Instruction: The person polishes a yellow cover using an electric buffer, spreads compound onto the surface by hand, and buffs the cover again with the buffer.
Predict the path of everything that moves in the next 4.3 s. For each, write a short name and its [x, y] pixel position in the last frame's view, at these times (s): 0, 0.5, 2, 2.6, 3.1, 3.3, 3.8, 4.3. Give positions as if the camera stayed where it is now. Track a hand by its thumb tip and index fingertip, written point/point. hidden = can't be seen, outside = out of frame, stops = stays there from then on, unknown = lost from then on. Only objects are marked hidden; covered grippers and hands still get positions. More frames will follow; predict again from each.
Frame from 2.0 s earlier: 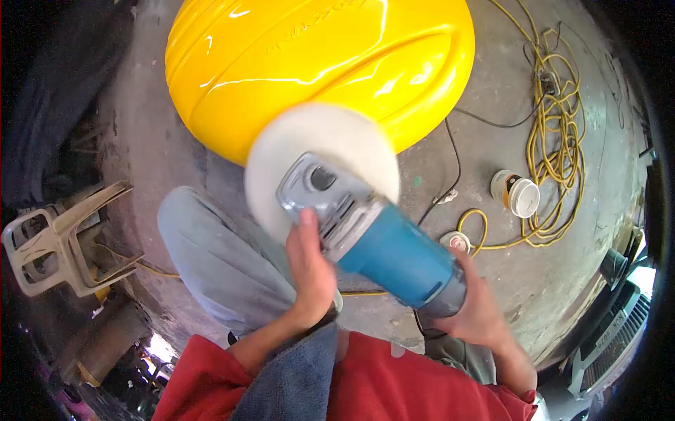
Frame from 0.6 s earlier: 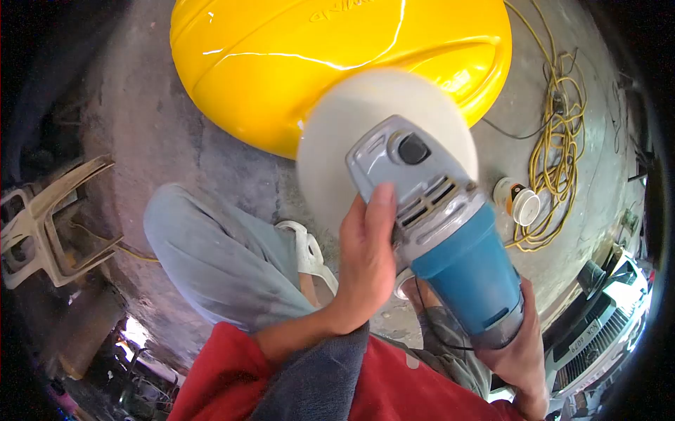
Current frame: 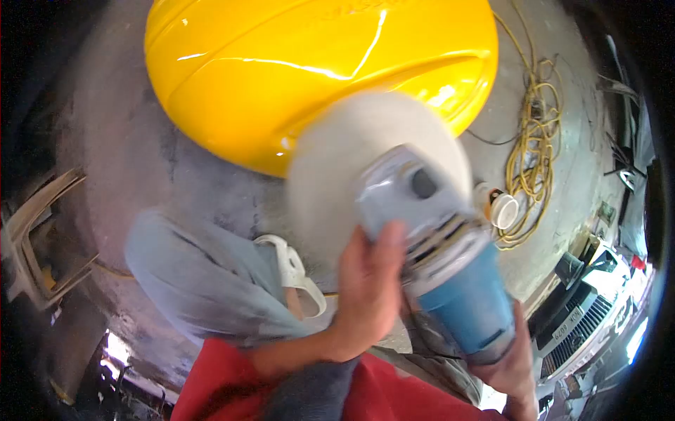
teal electric buffer with white pad: [435, 240] [502, 187] [379, 251] [460, 221] [406, 251] [493, 210] [626, 268] [256, 104]
left hand: [387, 228]/[393, 213] [503, 172]/[481, 176] [326, 252]/[331, 231] [424, 207]/[424, 205] [365, 240]/[371, 230] [493, 196]/[475, 203] unknown
right hand: [466, 361]/[501, 292] [499, 321]/[524, 269] [423, 376]/[468, 301] [475, 353]/[518, 287] [460, 349]/[485, 282] [489, 330]/[522, 275] [502, 309]/[541, 276] [197, 287]/[266, 197]

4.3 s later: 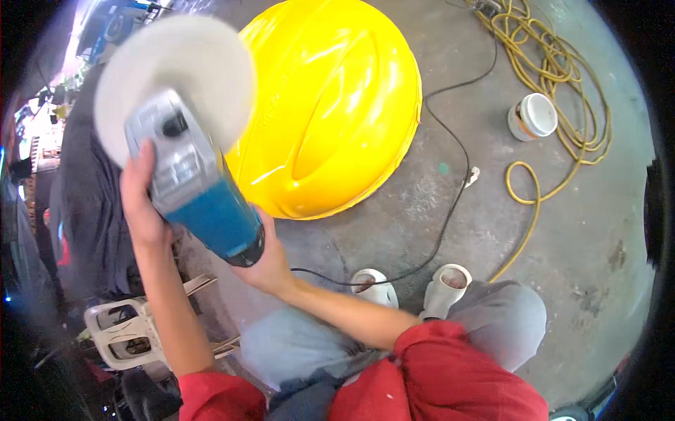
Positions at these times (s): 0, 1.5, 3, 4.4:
teal electric buffer with white pad: [185, 163] [276, 206] [271, 191] [239, 190]
left hand: [142, 148]/[159, 134] [290, 202]/[276, 183] [278, 179]/[270, 166] [206, 166]/[220, 156]
right hand: [229, 260]/[255, 205] [265, 266]/[286, 234] [261, 263]/[284, 228] [249, 258]/[282, 222]

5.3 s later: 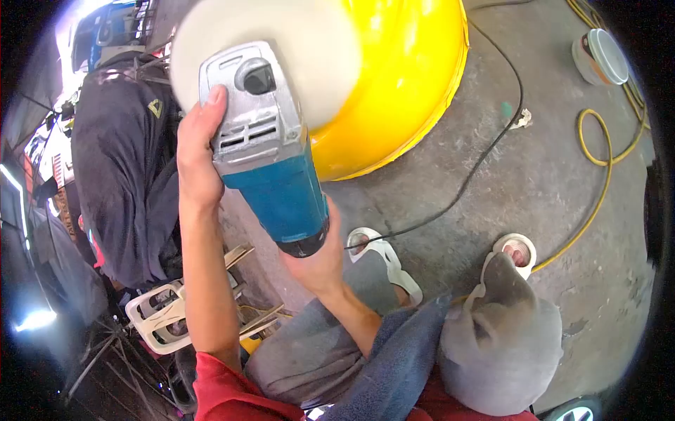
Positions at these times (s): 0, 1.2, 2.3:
teal electric buffer with white pad: [262, 137] [291, 102] [289, 130]
left hand: [215, 89]/[243, 90] [247, 23]/[267, 47] [260, 57]/[266, 73]
right hand: [280, 239]/[320, 189] [305, 241]/[349, 182] [305, 262]/[343, 201]

